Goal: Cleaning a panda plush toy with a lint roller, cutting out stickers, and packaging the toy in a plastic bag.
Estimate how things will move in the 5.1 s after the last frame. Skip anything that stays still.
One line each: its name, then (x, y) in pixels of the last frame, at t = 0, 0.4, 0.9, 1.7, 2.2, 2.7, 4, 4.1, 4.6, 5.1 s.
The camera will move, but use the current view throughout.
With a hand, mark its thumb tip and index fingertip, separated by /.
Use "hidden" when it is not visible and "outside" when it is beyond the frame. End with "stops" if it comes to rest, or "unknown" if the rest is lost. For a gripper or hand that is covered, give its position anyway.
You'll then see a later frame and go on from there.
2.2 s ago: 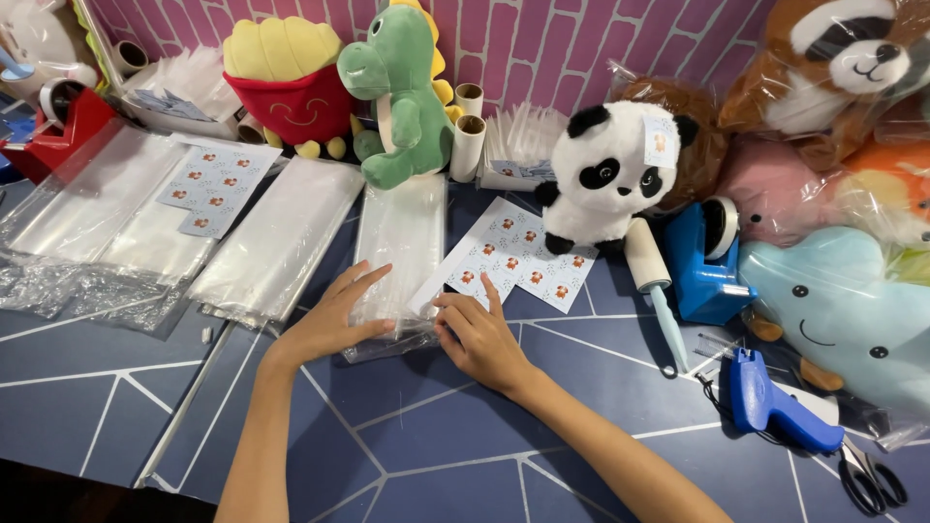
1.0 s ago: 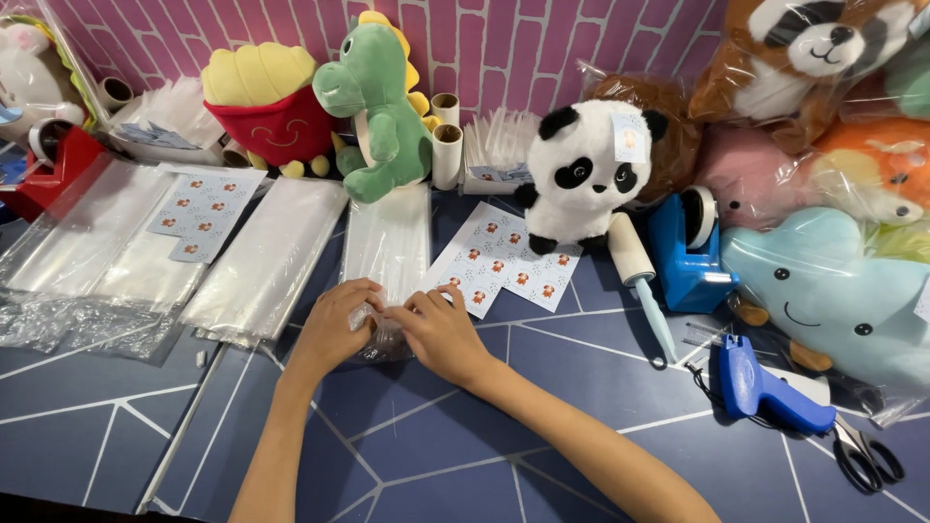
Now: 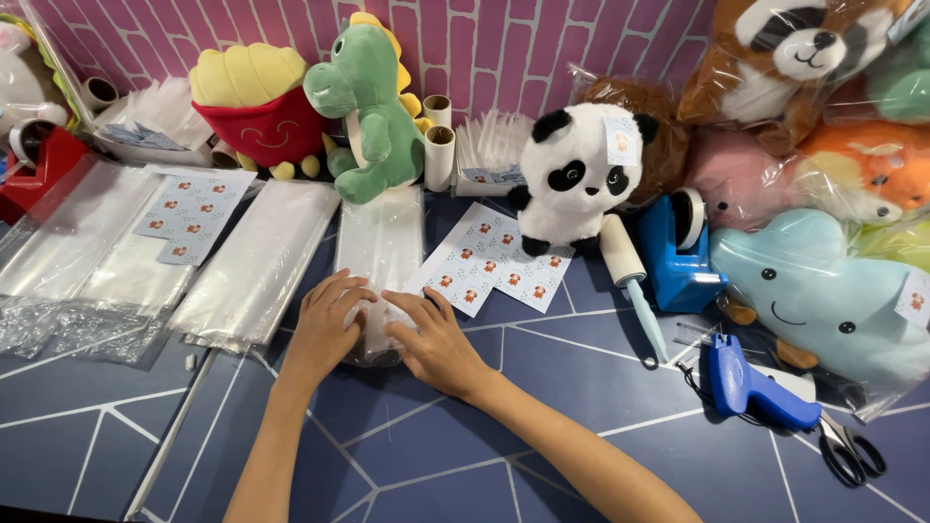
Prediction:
clear plastic bag: (381, 288) (381, 293) (388, 308) (393, 328) (429, 349) (448, 349) (514, 332) (514, 335) (499, 366) (538, 348)
left hand: (362, 315)/(372, 305) (369, 312)/(373, 305) (369, 309)/(371, 305) (372, 307)/(370, 309) (383, 311)/(380, 309) (370, 301)/(374, 294) (429, 322)/(435, 305) (422, 313)/(430, 301) (400, 320)/(437, 311) (442, 282)/(441, 257)
right hand: (395, 343)/(390, 334) (388, 345)/(401, 340) (422, 359)/(412, 359) (428, 373)/(419, 373) (490, 369)/(497, 370) (534, 329)/(541, 330) (608, 286)/(590, 292) (609, 286)/(589, 291) (599, 287)/(575, 292) (632, 310)/(623, 255)

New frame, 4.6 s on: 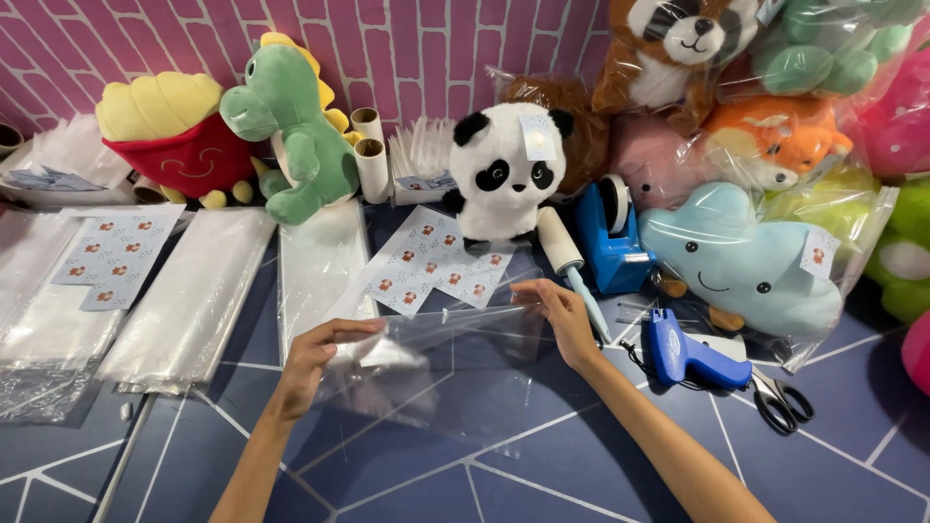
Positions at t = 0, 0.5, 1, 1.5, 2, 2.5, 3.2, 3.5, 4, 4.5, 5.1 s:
clear plastic bag: (443, 370) (477, 348) (532, 362) (519, 347) (507, 342) (506, 340) (501, 342) (501, 340) (501, 343) (495, 347) (496, 359)
left hand: (334, 338)/(374, 324) (376, 294)/(376, 269) (446, 273)/(445, 234) (438, 223)/(438, 208) (428, 206)/(438, 204) (431, 241)/(429, 255) (438, 235)/(452, 214) (421, 227)/(455, 197) (415, 241)/(467, 214) (399, 263)/(452, 223) (401, 278)/(454, 227)
right hand: (535, 281)/(513, 288) (562, 300)/(548, 248) (598, 277)/(607, 228) (580, 217)/(571, 218) (581, 199)/(572, 217) (563, 207)/(554, 217) (550, 237)/(530, 226) (562, 235)/(543, 237) (575, 234)/(557, 224) (568, 264)/(540, 225) (533, 266)/(522, 232)

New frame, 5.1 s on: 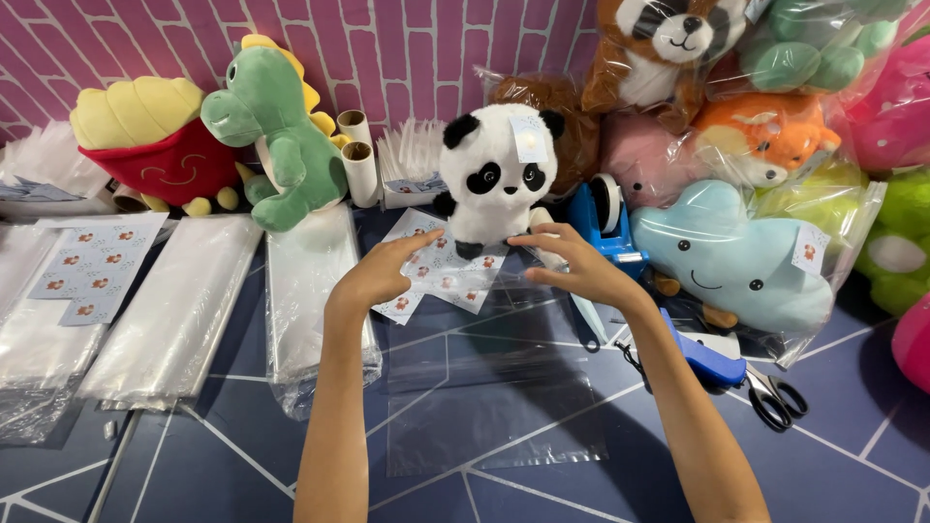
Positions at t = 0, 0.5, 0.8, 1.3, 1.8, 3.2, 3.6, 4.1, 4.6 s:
clear plastic bag: (491, 366) (491, 370) (487, 379) (489, 377) (494, 377) (510, 374) (488, 366) (489, 364) (477, 356)
panda plush toy: (496, 177) (493, 178) (481, 184) (520, 165) (495, 197) (499, 207) (495, 216) (505, 218) (487, 221)
left hand: (392, 286)/(445, 233) (392, 292)/(437, 235) (388, 295)/(427, 239) (402, 299)/(433, 243) (417, 286)/(438, 244) (475, 269)/(432, 200) (464, 265)/(438, 191) (462, 262)/(446, 199) (494, 270)/(420, 167)
right hand: (526, 271)/(514, 235) (528, 164)/(555, 147) (498, 176)/(528, 153) (531, 178)/(579, 127) (531, 205)/(553, 151) (534, 214)/(556, 155) (530, 219)/(560, 154) (537, 215)/(552, 171) (517, 222)/(548, 160)

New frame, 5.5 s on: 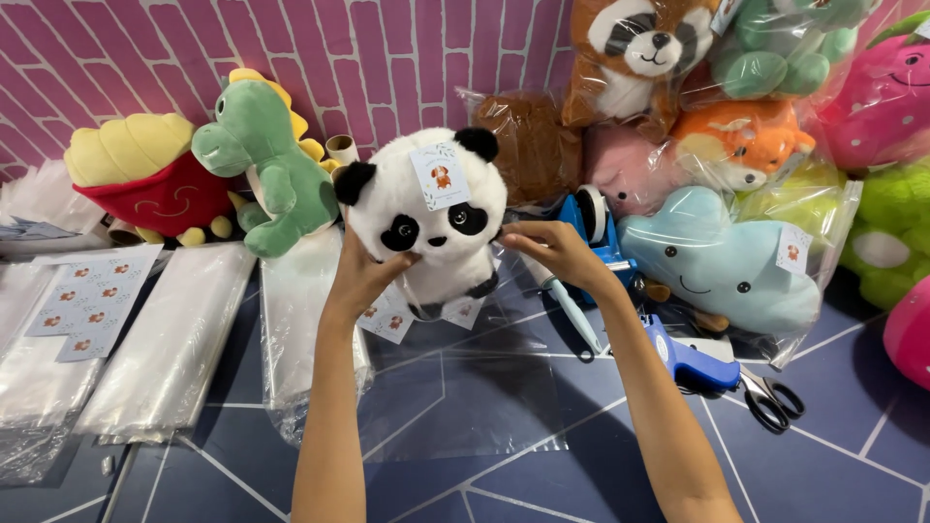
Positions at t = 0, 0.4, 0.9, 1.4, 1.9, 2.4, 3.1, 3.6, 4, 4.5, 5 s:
clear plastic bag: (465, 356) (487, 347) (487, 328) (471, 326) (470, 325) (463, 322) (467, 323) (458, 324) (455, 325) (450, 324) (445, 324)
panda plush toy: (430, 222) (426, 229) (432, 238) (448, 251) (455, 258) (458, 263) (460, 260) (454, 263) (451, 266) (448, 276) (444, 281)
left hand: (431, 252)/(363, 178) (432, 262)/(367, 184) (428, 276)/(379, 199) (425, 241)/(413, 194) (421, 227)/(398, 195) (429, 224)/(416, 190) (451, 312)/(450, 276) (446, 308)/(451, 293) (453, 293)/(457, 293) (451, 257)/(455, 254) (374, 261)/(372, 267)
right hand: (500, 240)/(494, 229) (517, 201)/(499, 194) (514, 211)/(499, 196) (492, 235)/(497, 190) (491, 239)/(497, 198) (492, 228)/(494, 195) (495, 225)/(500, 198) (476, 251)/(485, 193) (471, 262)/(479, 198) (475, 274)/(473, 227) (484, 240)/(518, 256)

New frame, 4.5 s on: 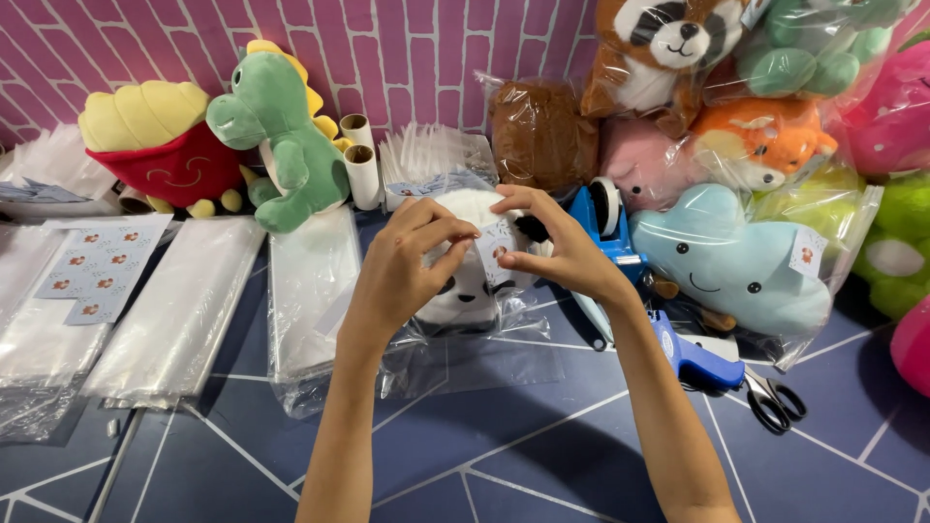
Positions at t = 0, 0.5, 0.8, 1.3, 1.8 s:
left hand: (470, 241)/(475, 238) (391, 241)/(389, 247) (358, 228)/(362, 232) (425, 226)/(414, 232) (404, 210)/(385, 214)
right hand: (493, 259)/(493, 212) (503, 226)/(536, 244) (511, 215)/(532, 239) (531, 259)/(535, 255) (550, 238)/(555, 241)

